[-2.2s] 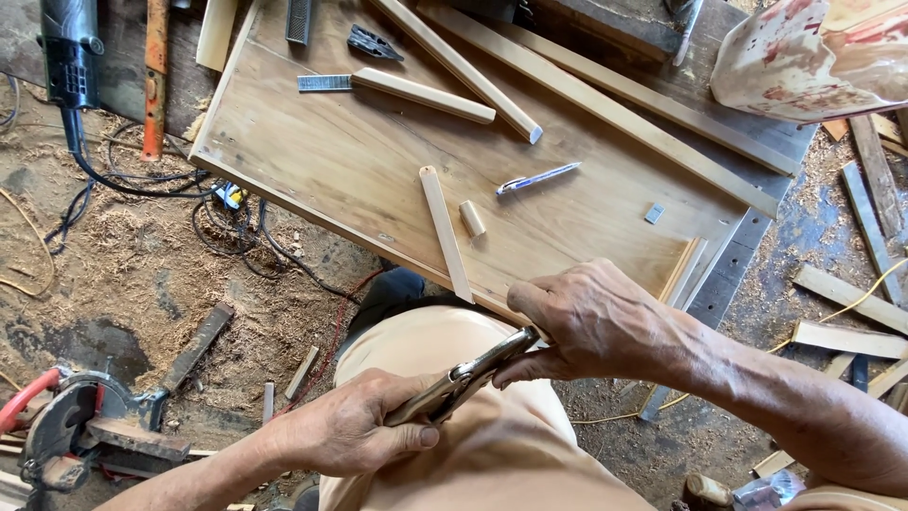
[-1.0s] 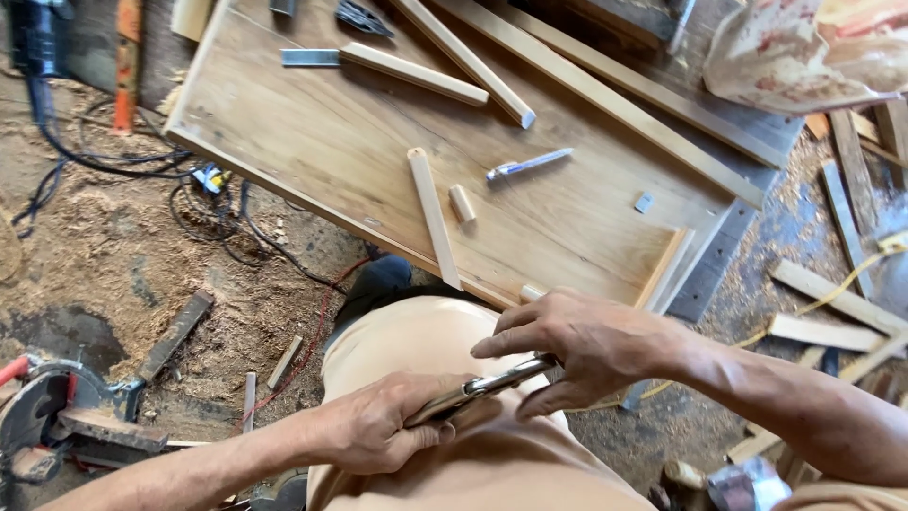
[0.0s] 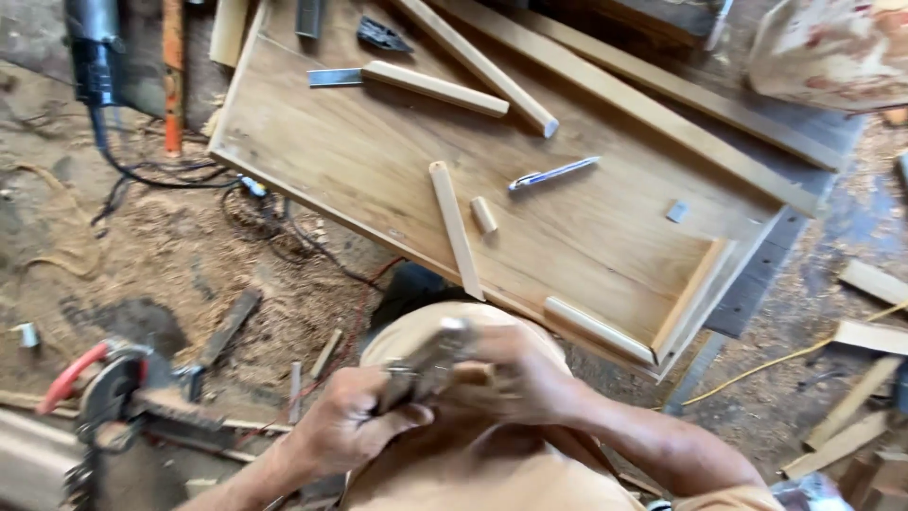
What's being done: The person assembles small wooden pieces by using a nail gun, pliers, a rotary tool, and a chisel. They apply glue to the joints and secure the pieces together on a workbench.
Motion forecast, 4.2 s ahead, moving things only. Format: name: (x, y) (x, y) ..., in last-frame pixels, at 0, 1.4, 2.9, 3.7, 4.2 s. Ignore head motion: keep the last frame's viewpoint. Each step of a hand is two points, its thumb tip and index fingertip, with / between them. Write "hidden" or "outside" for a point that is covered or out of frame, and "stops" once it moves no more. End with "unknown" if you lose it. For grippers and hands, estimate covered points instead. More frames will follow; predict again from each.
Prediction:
metal locking pliers: (418, 372) (211, 289) hidden hidden hidden
left hand: (426, 416)/(380, 419) (217, 332)/(243, 331) (649, 119)/(645, 128) (360, 194)/(360, 191) (401, 188)/(410, 181)
right hand: (441, 392)/(430, 372) (490, 239)/(495, 238) (532, 371)/(537, 370) (511, 227)/(515, 223) (525, 303)/(519, 306)

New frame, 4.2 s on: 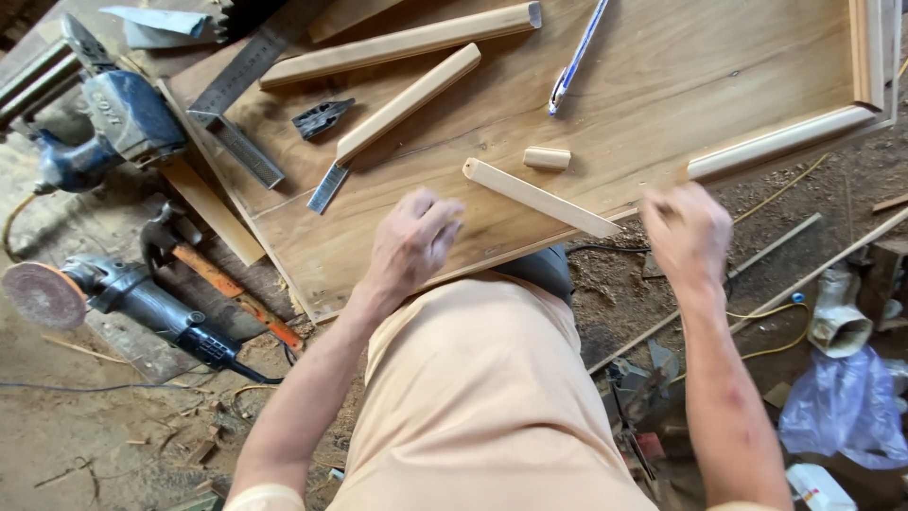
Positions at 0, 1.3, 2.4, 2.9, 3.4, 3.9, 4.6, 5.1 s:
mitered wooden strip with nail hole: (541, 199) (469, 236) (466, 261) (518, 232) (411, 232) (417, 265) (475, 275) (462, 281)
claw hammer with orange handle: (213, 277) (213, 277) (213, 277) (213, 277) (187, 269) (235, 359) (228, 371) (311, 311)
left hand: (456, 224)/(458, 212) (495, 256)/(497, 242) (435, 261)/(487, 249) (343, 237)/(359, 232) (210, 280)/(167, 270) (276, 332)/(277, 325) (260, 380)/(285, 382) (337, 314)/(343, 297)
right hand: (651, 198)/(648, 205) (489, 261)/(491, 224) (483, 255)/(485, 237) (509, 258)/(520, 243) (409, 254)/(427, 253) (413, 276)/(422, 269) (464, 279)/(482, 275) (448, 279)/(459, 274)

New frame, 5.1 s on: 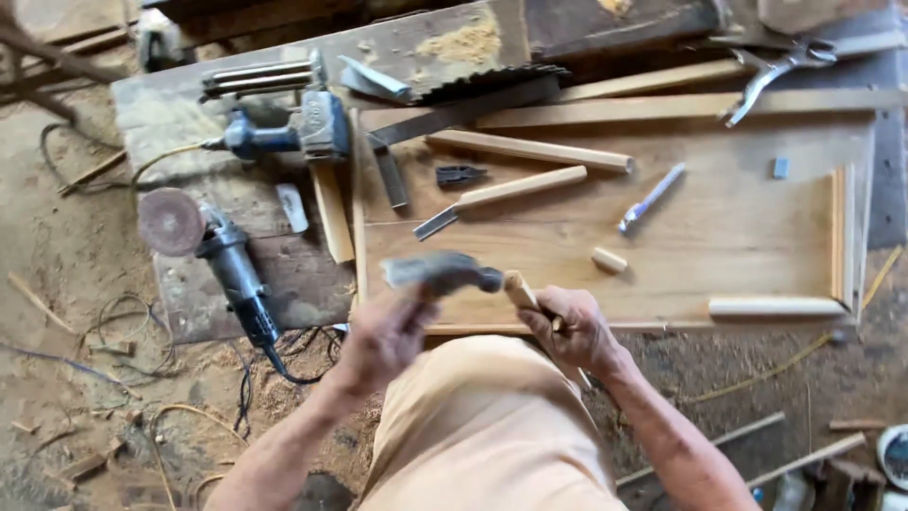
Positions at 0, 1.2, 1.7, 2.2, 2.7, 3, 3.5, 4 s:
mitered wooden strip with nail hole: (539, 315) (504, 313) (466, 266) (464, 264) (464, 264) (464, 264) (464, 263) (466, 294)
claw hammer with orange handle: (418, 295) (302, 256) stops
angle grinder with sanding disc: (227, 263) (227, 263) (227, 263) (227, 255) (502, 384) (682, 419) (683, 492) (512, 439)
left hand: (445, 302)/(451, 292) (492, 327)/(498, 292) (440, 274)/(444, 254) (254, 278)/(234, 275) (466, 446)/(472, 379) (572, 411)/(554, 354) (509, 299)/(519, 278) (476, 326)/(496, 322)
right hand: (523, 313)/(531, 313) (528, 302)/(514, 291) (546, 273)/(569, 240) (529, 359)/(535, 344) (478, 420)/(465, 365) (680, 420)/(679, 392) (651, 474)/(674, 457) (534, 465)/(494, 442)

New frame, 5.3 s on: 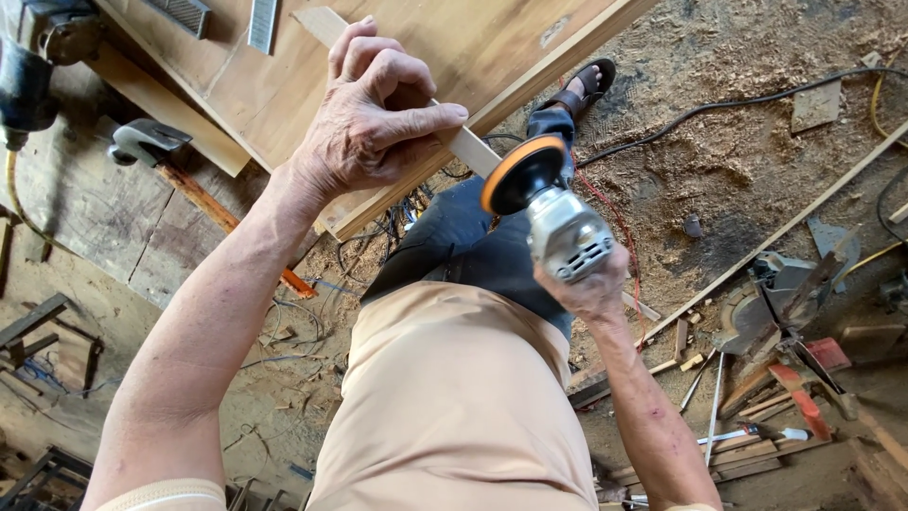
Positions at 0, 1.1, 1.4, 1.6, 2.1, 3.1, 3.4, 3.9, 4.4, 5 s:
mitered wooden strip with nail hole: (402, 95) (398, 91) (395, 88) (393, 89) (397, 89) (373, 45) (373, 45) (384, 43) (424, 92) (367, 161)
angle grinder with sanding disc: (563, 230) (554, 237) (576, 231) (561, 229) (566, 232) (726, 279) (490, 252) (165, 289) (157, 244) (103, 235)
left hand: (454, 122)/(463, 118) (452, 120)/(463, 110) (453, 117)/(463, 110) (451, 118)/(460, 110) (449, 119)/(460, 109) (523, 365)/(564, 307) (417, 424)/(422, 349) (236, 331)/(160, 324) (224, 282)/(160, 279) (350, 146)/(304, 105)
right hand: (618, 244)/(571, 209) (635, 251)/(578, 200) (563, 236)/(551, 239) (572, 234)/(559, 236) (588, 230)/(568, 233) (752, 294)/(706, 223) (525, 265)/(463, 202) (360, 186)/(357, 172) (496, 83)/(493, 64) (374, 107)/(363, 88)

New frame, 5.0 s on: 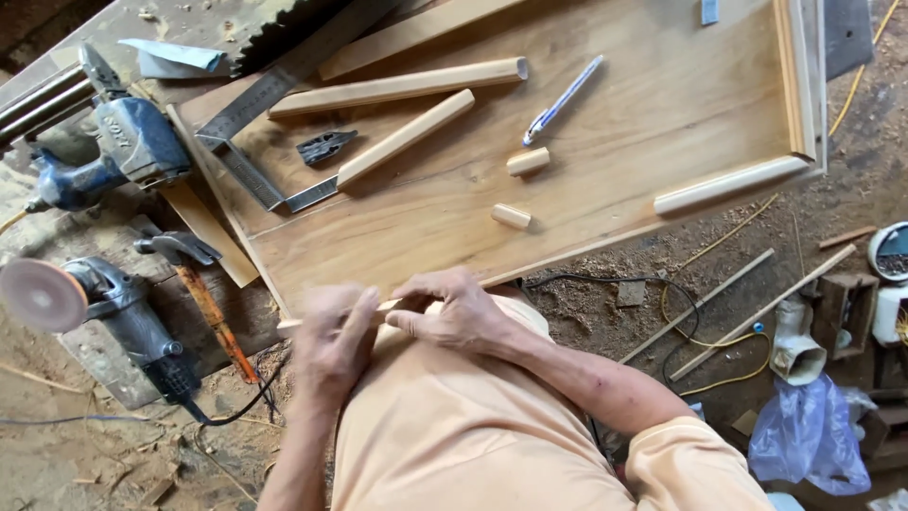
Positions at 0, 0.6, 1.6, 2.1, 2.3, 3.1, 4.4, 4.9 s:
mitered wooden strip with nail hole: (362, 312) (362, 305) (356, 286) (375, 303) (374, 305) (371, 309) (328, 233) (328, 233)
small mitered wooden block: (528, 162) (519, 183) (455, 193) stops
small mitered wooden block: (511, 216) (511, 216) (515, 210) (472, 266) (468, 269) (439, 273) (447, 271) (414, 276)
angle grinder with sanding disc: (128, 324) (128, 324) (128, 324) (128, 324) (128, 324) (128, 324) (125, 319) (191, 401)
left hand: (365, 315)/(348, 291) (375, 309)/(379, 276) (371, 287)/(370, 256) (433, 294)/(439, 263) (430, 295)/(436, 266) (414, 298)/(420, 268) (172, 322)/(132, 324) (247, 449)/(245, 396)
right hand: (394, 311)/(392, 302) (515, 193)/(515, 171) (511, 223)/(516, 200) (466, 279)/(466, 252) (462, 288)/(457, 261) (442, 288)/(436, 258) (457, 271)/(459, 261) (313, 429)/(299, 366)

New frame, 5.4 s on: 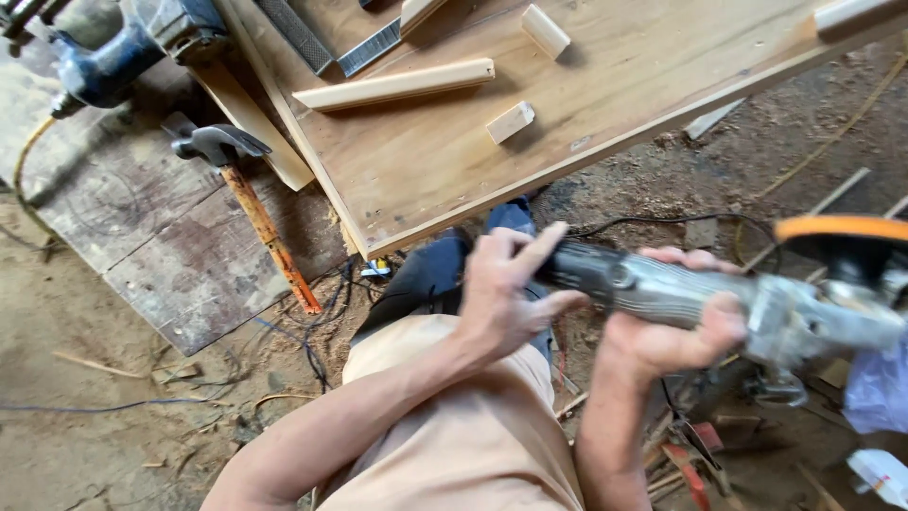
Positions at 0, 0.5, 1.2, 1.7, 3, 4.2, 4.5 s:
small mitered wooden block: (509, 122) (533, 131) (529, 194) (527, 193) (472, 164) (515, 126) (575, 100)
angle grinder with sanding disc: (709, 301) (697, 295) (548, 277) (542, 272) (663, 305) (195, 223) (174, 218)
left hand: (579, 296)/(562, 225) (507, 154)/(509, 120) (508, 193)/(507, 197) (507, 190)/(504, 198) (520, 414)/(552, 336) (260, 276)/(202, 268) (274, 249)/(250, 251)
right hand: (728, 303)/(724, 269) (650, 328)/(684, 272) (569, 306)/(551, 293) (551, 315)/(543, 295) (671, 312)/(637, 247) (498, 139)/(490, 131) (564, 111)/(562, 82)

